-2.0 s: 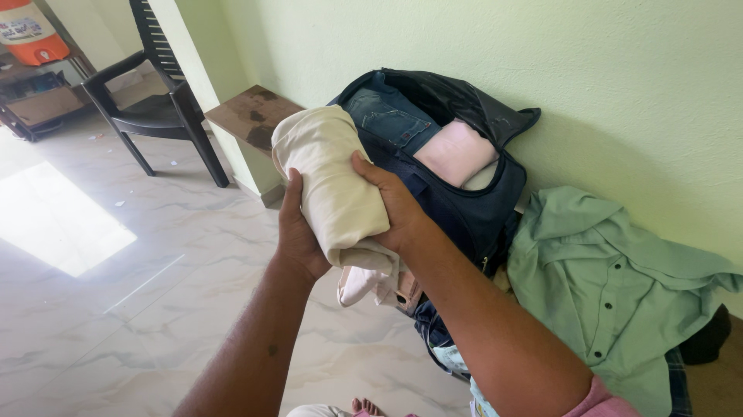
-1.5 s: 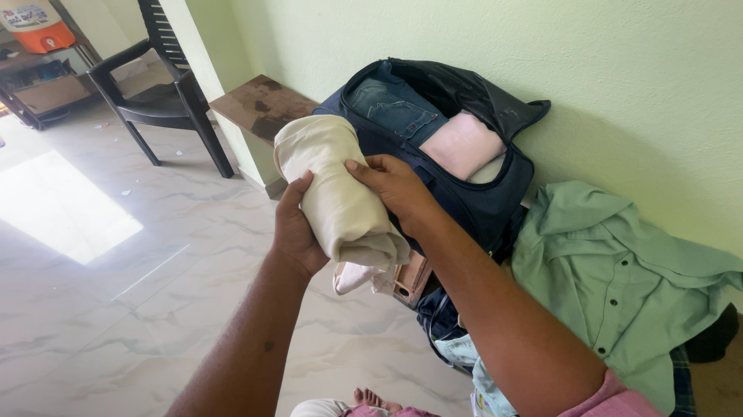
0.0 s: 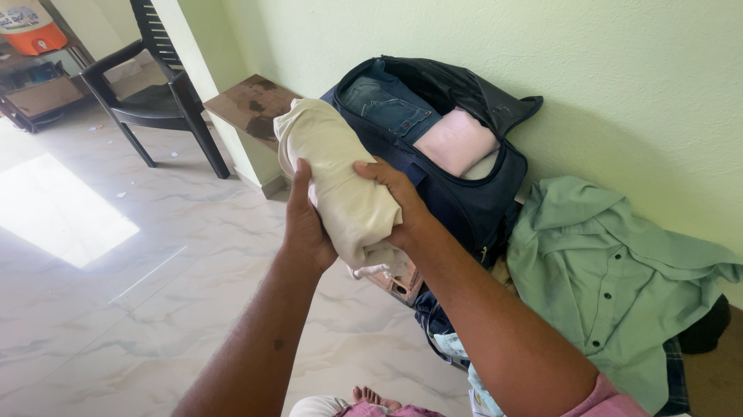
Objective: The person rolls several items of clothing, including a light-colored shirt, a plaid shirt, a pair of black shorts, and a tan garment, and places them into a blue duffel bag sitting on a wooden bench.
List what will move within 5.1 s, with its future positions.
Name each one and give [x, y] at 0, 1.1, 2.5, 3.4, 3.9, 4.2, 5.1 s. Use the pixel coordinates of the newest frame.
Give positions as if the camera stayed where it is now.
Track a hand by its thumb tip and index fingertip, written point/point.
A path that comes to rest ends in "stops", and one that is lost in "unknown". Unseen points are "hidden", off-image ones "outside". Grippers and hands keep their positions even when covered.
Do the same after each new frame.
rolled cream garment: [339, 185] [359, 192] [342, 193] [337, 196] [335, 197] [331, 194] [342, 195]
left hand: [297, 161]/[345, 160] [312, 158]/[344, 160] [299, 180]/[346, 174] [296, 177]/[332, 176] [293, 176]/[338, 177] [283, 177]/[336, 178] [306, 185]/[345, 180]
right hand: [360, 163]/[345, 159] [355, 187]/[356, 163] [356, 172]/[342, 172] [334, 211]/[356, 168] [340, 198]/[342, 174] [344, 195]/[343, 177] [367, 193]/[370, 185]

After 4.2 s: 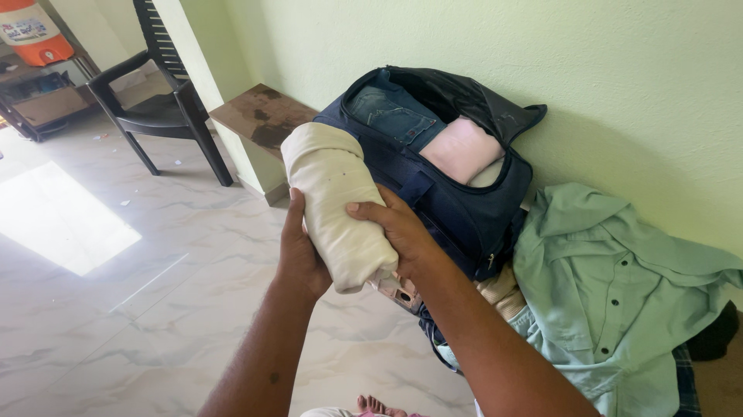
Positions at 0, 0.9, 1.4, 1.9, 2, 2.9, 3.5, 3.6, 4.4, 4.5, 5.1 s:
rolled cream garment: [338, 205] [348, 205] [343, 179] [371, 170] [380, 165] [431, 121] [422, 147] [420, 147] [404, 152] [401, 152] [408, 152]
left hand: [291, 189]/[343, 188] [313, 196]/[351, 190] [291, 157]/[329, 143] [339, 143]/[362, 151] [351, 139]/[369, 155] [412, 114]/[413, 128] [407, 170]/[395, 170] [405, 169]/[394, 167] [398, 168]/[391, 164] [399, 161]/[392, 159] [389, 183]/[393, 149]
right hand: [351, 206]/[349, 187] [374, 204]/[375, 195] [396, 227]/[372, 227] [443, 165]/[409, 153] [434, 160]/[405, 151] [446, 126]/[451, 94] [430, 160]/[435, 119] [429, 159]/[433, 118] [407, 162]/[402, 121] [406, 170]/[400, 127] [402, 170]/[394, 140]

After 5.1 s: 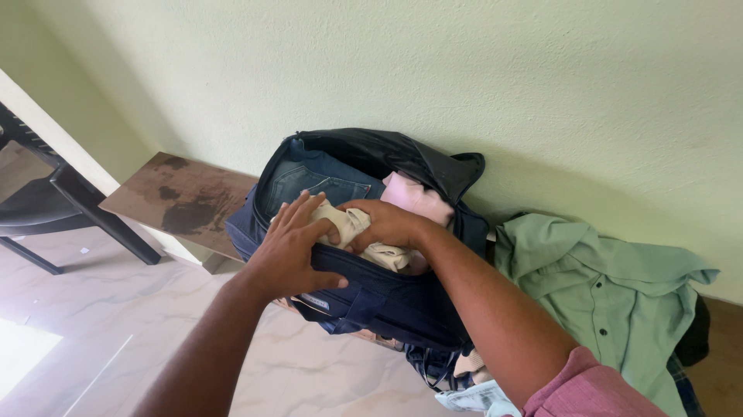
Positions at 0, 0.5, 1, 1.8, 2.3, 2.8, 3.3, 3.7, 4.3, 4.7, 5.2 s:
rolled cream garment: [354, 233] [364, 233] [369, 234] [373, 233] [370, 236] [347, 229] [356, 233] [354, 242] [366, 239] [359, 236] [357, 241]
left hand: [343, 286]/[336, 240] [346, 281]/[345, 216] [350, 284]/[355, 225] [356, 278]/[350, 228] [353, 279]/[350, 220] [349, 277]/[339, 246] [352, 273]/[350, 254] [351, 283]/[349, 239] [350, 295]/[367, 233] [353, 295]/[367, 237] [350, 294]/[362, 246]
right hand: [354, 256]/[334, 214] [347, 233]/[347, 215] [348, 225]/[350, 210] [365, 215]/[356, 209] [358, 217]/[365, 207] [351, 240]/[365, 228] [365, 239]/[381, 242] [370, 247]/[391, 258] [397, 234]/[400, 232] [380, 237]/[399, 228] [367, 270]/[385, 233]

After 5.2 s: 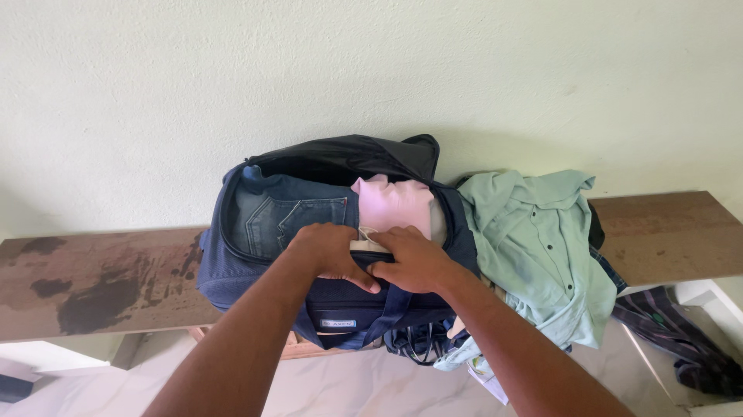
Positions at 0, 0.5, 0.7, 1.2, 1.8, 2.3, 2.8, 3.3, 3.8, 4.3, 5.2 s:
rolled cream garment: [366, 244] [348, 248] [341, 246] [327, 244] [344, 245] [350, 243] [352, 245] [344, 244] [321, 258] stops
left hand: [371, 300]/[352, 254] [336, 283]/[324, 245] [337, 271]/[305, 243] [309, 277]/[278, 251] [340, 290]/[330, 226] [344, 273]/[315, 258] [345, 276]/[318, 257] [348, 269]/[329, 214] [395, 233]/[396, 188] [493, 244]/[486, 224] [480, 210]/[478, 172]
right hand: [372, 271]/[371, 233] [359, 263]/[375, 245] [358, 261]/[375, 257] [361, 261]/[381, 264] [362, 263]/[383, 265] [366, 264]/[385, 253] [368, 265]/[389, 253] [361, 259]/[377, 249] [425, 235]/[428, 222] [503, 221]/[508, 208] [514, 209]/[514, 176]

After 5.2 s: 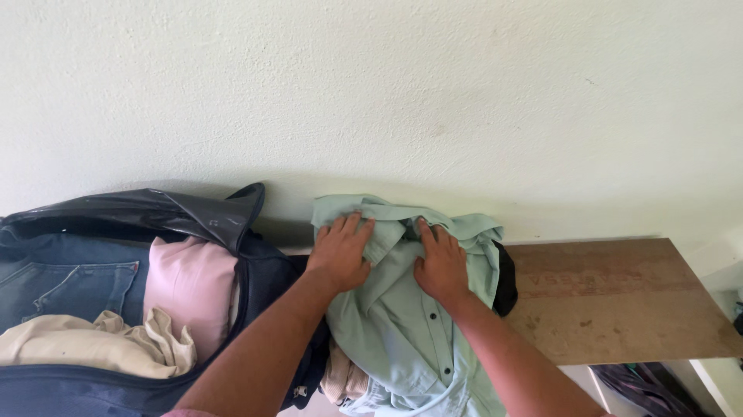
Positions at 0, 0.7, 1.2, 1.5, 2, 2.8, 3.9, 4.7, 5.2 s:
mint green button-up shirt: [412, 307] [412, 309] [410, 315] [414, 318] [411, 297] [406, 320] outside outside outside
left hand: [367, 265]/[369, 218] [379, 290]/[387, 236] [376, 248]/[372, 243] [397, 254]/[384, 253] [406, 367]/[410, 331] [397, 339]/[399, 336] outside outside outside
right hand: [421, 261]/[423, 220] [404, 306]/[407, 293] [427, 284]/[427, 273] [431, 273]/[436, 239] [413, 347]/[429, 340] [424, 376]/[438, 377] outside outside outside

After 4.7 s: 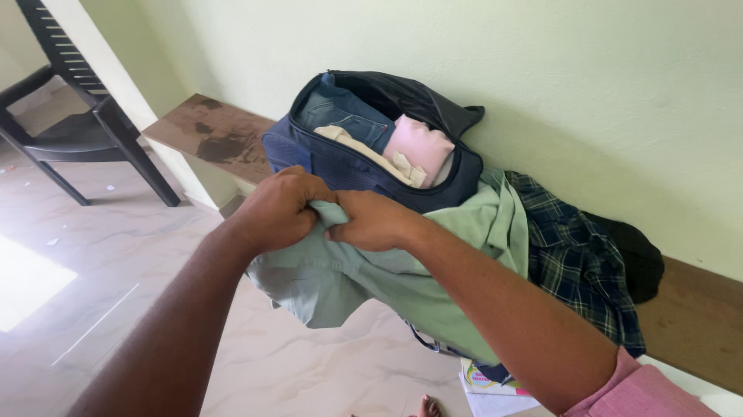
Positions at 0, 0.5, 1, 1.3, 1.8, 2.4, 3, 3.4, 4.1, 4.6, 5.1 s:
mint green button-up shirt: [389, 272] [293, 279] [307, 243] [314, 249] [310, 266] [301, 247] [295, 264] [271, 315] [298, 309] [315, 319] [334, 314]
left hand: [306, 215]/[332, 207] [254, 210]/[249, 197] [203, 253]/[210, 252] [235, 270]/[237, 251] [283, 245]/[273, 222] [231, 204]/[244, 200] [251, 210]/[249, 205] [282, 237]/[279, 226] [287, 256]/[298, 244] [299, 248]/[273, 217] [302, 235]/[308, 228]
right hand: [327, 236]/[322, 211] [303, 193]/[299, 195] [325, 164]/[316, 162] [332, 159]/[321, 153] [332, 204]/[314, 193] [343, 216]/[328, 199] [354, 225]/[348, 219] [335, 194]/[336, 205] [314, 236]/[306, 224] [294, 213]/[296, 215] [300, 234]/[310, 241]

